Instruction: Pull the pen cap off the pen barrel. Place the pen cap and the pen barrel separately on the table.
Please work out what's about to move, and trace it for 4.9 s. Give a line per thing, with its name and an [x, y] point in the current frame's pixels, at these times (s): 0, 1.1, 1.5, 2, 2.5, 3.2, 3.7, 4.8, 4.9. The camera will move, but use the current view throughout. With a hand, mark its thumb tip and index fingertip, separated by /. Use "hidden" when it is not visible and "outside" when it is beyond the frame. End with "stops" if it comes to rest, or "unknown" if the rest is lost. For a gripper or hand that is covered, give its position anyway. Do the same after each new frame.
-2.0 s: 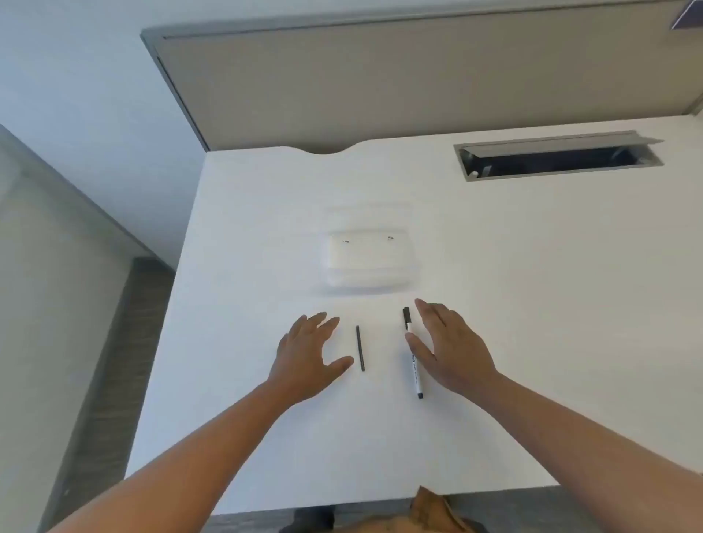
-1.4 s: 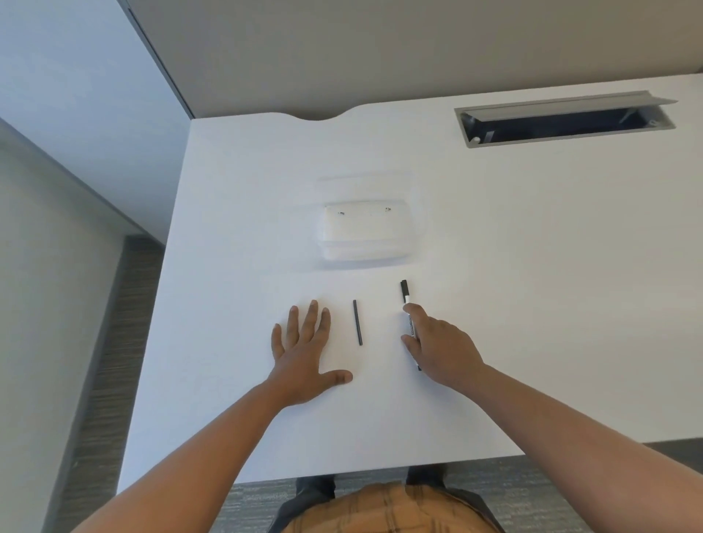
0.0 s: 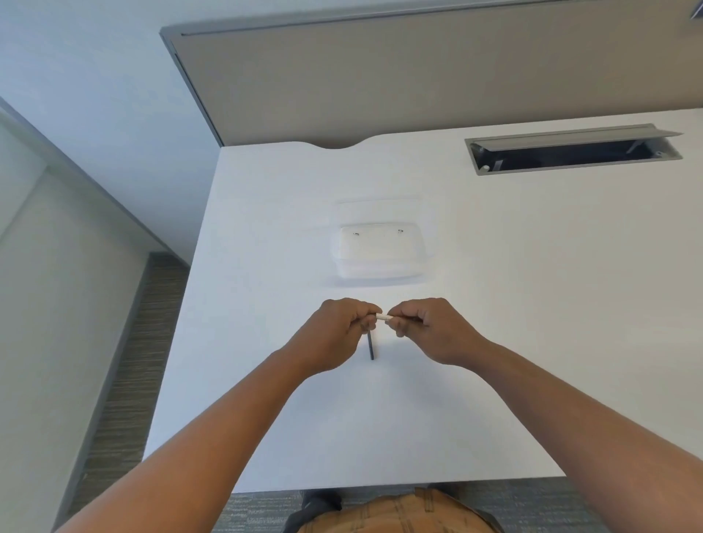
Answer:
white pen with black cap: [383, 318] [430, 325] [430, 332] [388, 317] [378, 332] [347, 309] stops
short black pen end plug: hidden hidden hidden hidden [386, 287] [398, 312] hidden hidden hidden
left hand: [367, 316]/[380, 323] [379, 326]/[368, 338] [385, 330]/[368, 341] [375, 316]/[363, 330] [383, 295]/[390, 300] [384, 308]/[382, 316] [385, 311]/[382, 320] [388, 309]/[389, 316] [389, 307]/[388, 316]
right hand: [390, 319]/[388, 330] [389, 326]/[405, 342] [394, 329]/[404, 345] [388, 315]/[390, 334] [381, 317]/[376, 288] [399, 298]/[398, 327] [397, 311]/[397, 327] [398, 312]/[405, 317] [399, 306]/[403, 322]

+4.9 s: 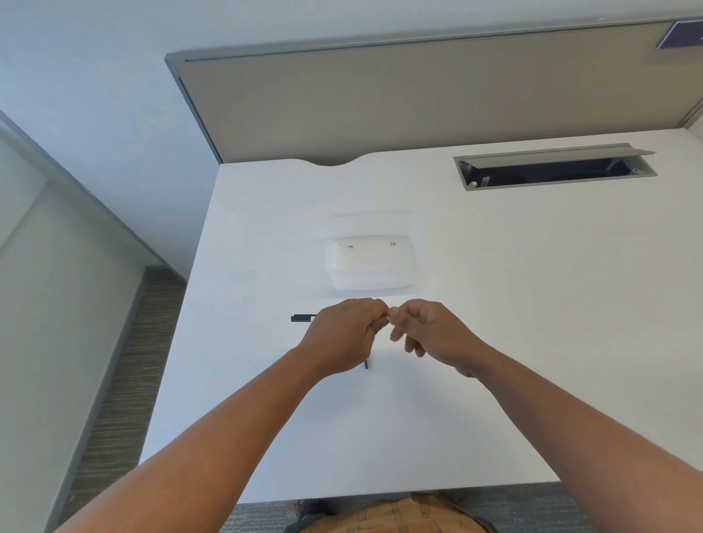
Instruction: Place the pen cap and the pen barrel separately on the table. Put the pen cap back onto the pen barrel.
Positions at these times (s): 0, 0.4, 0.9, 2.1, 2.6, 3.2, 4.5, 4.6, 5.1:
white pen with black cap: [343, 318] [345, 317] [347, 320] [327, 337] [325, 337] [326, 337] [399, 313] [399, 311] [399, 307]
left hand: [381, 316]/[381, 324] [384, 318]/[384, 326] [387, 316]/[391, 328] [363, 326]/[372, 327] [362, 325]/[370, 329] [364, 325]/[372, 328] [374, 325]/[381, 329] [374, 325]/[383, 330] [382, 324]/[386, 320]
right hand: [390, 315]/[394, 330] [395, 312]/[397, 337] [402, 319]/[404, 333] [433, 337]/[438, 344] [429, 337]/[439, 344] [425, 337]/[437, 344] [397, 307]/[394, 313] [396, 306]/[395, 312] [391, 307]/[396, 316]

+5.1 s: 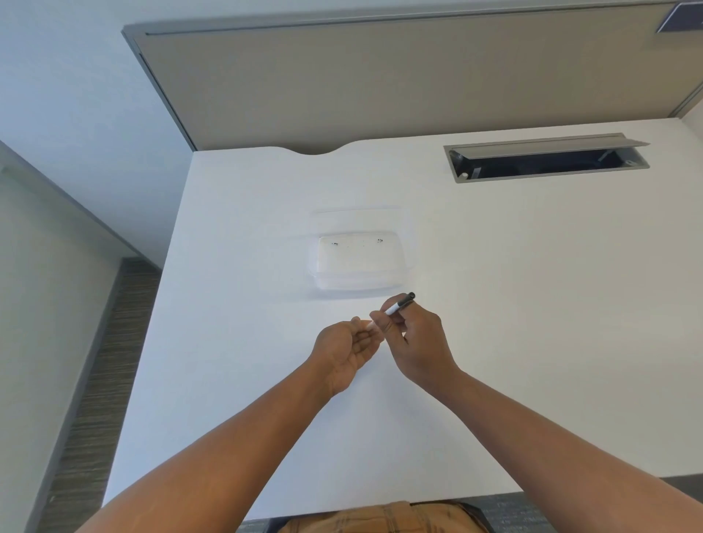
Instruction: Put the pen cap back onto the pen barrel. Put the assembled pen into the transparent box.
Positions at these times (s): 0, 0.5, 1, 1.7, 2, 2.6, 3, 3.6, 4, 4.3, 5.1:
white pen with black cap: [386, 314] [388, 302] [378, 302] [373, 304] [373, 308] [378, 310] [376, 317] [332, 300] [328, 304] [328, 310] [312, 332]
left hand: [368, 330]/[372, 325] [358, 327]/[372, 327] [336, 379]/[335, 313] [334, 383]/[334, 312] [333, 382]/[334, 312] [353, 353]/[344, 312] [365, 335]/[367, 344] [362, 329]/[360, 324] [361, 329]/[358, 331] [354, 329]/[342, 323] [333, 334]/[334, 331]
right hand: [377, 315]/[383, 324] [378, 302]/[383, 311] [367, 304]/[372, 308] [364, 303]/[372, 313] [367, 312]/[378, 320] [369, 311]/[376, 321] [365, 321]/[373, 327] [366, 340]/[362, 321] [366, 334]/[364, 340] [372, 331]/[372, 338] [375, 331]/[363, 324]

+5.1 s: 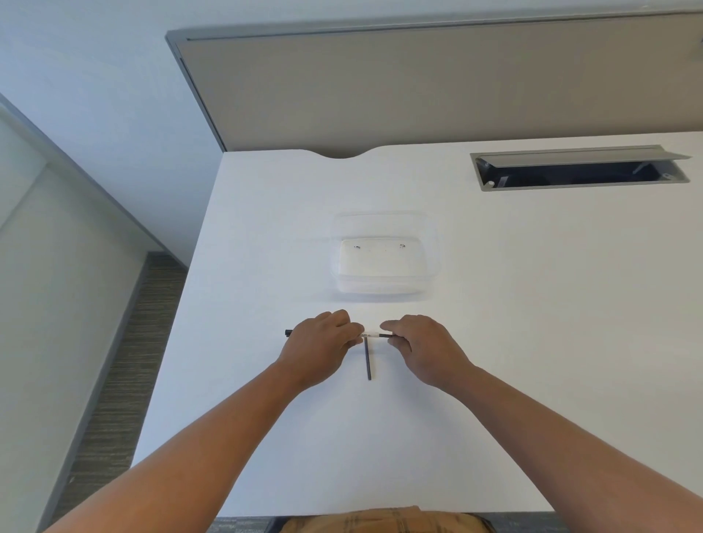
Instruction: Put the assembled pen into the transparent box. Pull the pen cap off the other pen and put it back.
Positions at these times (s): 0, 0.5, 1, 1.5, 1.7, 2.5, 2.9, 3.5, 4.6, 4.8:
white pen with black cap: [333, 334] [323, 329] [328, 320] [329, 321] [328, 323] [322, 335] [322, 335] [321, 339] [337, 339] [338, 338]
thin black pen refill: [368, 358] [368, 358] [368, 358] [368, 358] [368, 358] [368, 358] [368, 358] [367, 356] [393, 304] [392, 304]
thin black pen refill: [390, 335] [397, 289] [381, 264] [379, 289] stops
left hand: [353, 337]/[354, 334] [337, 322]/[336, 335] [326, 321]/[338, 328] [330, 318]/[337, 329] [332, 320]/[338, 329] [326, 335]/[335, 342] [325, 335]/[335, 343] [330, 337]/[335, 347] [355, 335]/[362, 335] [356, 335]/[364, 334]
right hand: [395, 337]/[383, 329] [410, 288]/[396, 286] [394, 252]/[388, 263] [389, 257]/[377, 252] [378, 292]/[374, 291] [413, 293]/[384, 278] [409, 289]/[383, 272] [368, 359]/[381, 365] [391, 310]/[392, 313] [387, 314]/[389, 317]

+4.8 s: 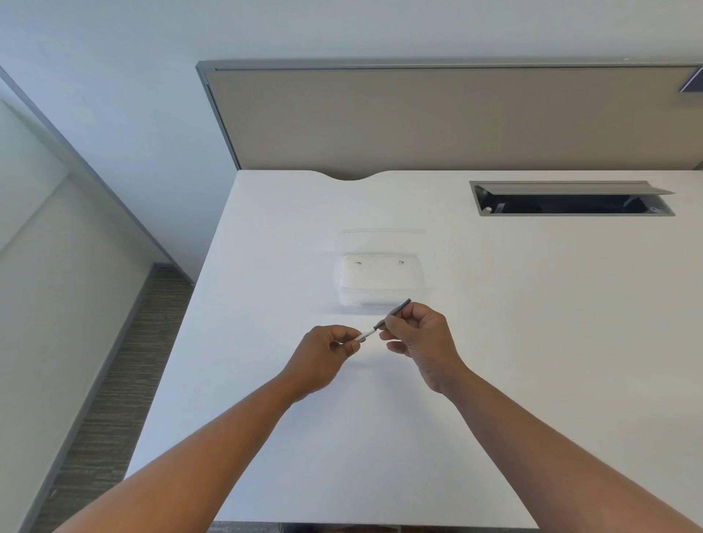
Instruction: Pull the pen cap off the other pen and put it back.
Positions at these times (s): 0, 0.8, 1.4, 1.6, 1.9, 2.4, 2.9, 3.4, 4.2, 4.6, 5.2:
white pen with black cap: [339, 345] [354, 333] [360, 338] [360, 338] [359, 333] [353, 331] [347, 340] [341, 335] stops
short black pen end plug: [430, 362] [430, 362] [429, 354] [429, 354] [410, 324] [383, 315] [391, 327] [387, 329] hidden hidden [397, 330]
left hand: [357, 343]/[365, 342] [362, 332]/[367, 330] [364, 338]/[369, 336] [363, 336]/[370, 335] [363, 330]/[370, 328] [360, 329]/[368, 328] [355, 337]/[367, 333] [364, 329]/[369, 336] [369, 331]/[363, 345] [372, 328]/[366, 342] [373, 327]/[373, 340]
right hand: [388, 322]/[390, 325] [420, 340]/[422, 335] [431, 366]/[439, 370] [433, 365]/[437, 370] [415, 337]/[420, 342] [394, 323]/[388, 323] [400, 331]/[392, 332] [390, 333]/[387, 328] [394, 336]/[391, 335] [397, 330]/[396, 342] [398, 336]/[395, 338]

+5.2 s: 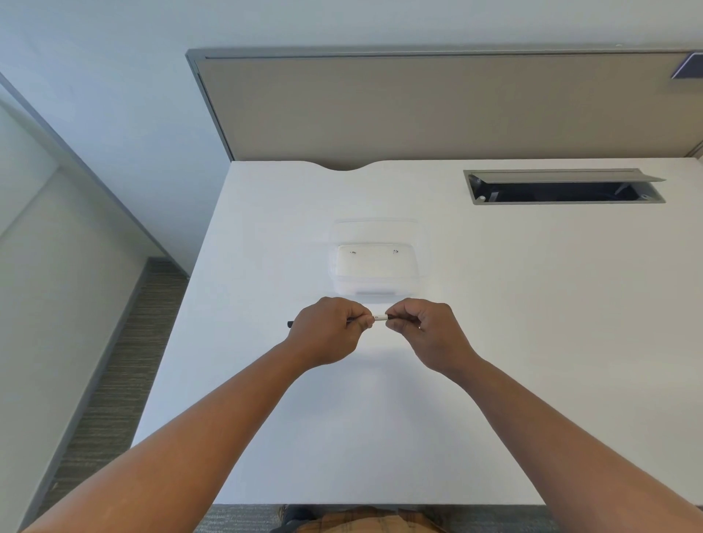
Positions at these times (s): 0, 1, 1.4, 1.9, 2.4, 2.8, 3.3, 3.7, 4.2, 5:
white pen with black cap: [339, 321] [346, 327] [347, 323] [356, 323] [354, 320] [354, 323] [350, 326] [363, 326] [378, 329] [378, 332]
left hand: [367, 314]/[367, 326] [371, 322]/[371, 337] [370, 320]/[374, 336] [376, 319]/[380, 338] [374, 315]/[379, 333] [375, 322]/[378, 339] [371, 319]/[376, 334] [379, 327]/[373, 338] [341, 332]/[348, 329] [342, 334]/[351, 332]
right hand: [392, 322]/[389, 324] [395, 318]/[396, 342] [399, 322]/[395, 326] [405, 315]/[402, 322] [404, 315]/[399, 321] [401, 319]/[398, 323] [397, 327]/[405, 340] [399, 323]/[395, 331] [418, 330]/[415, 330] [417, 333]/[410, 331]

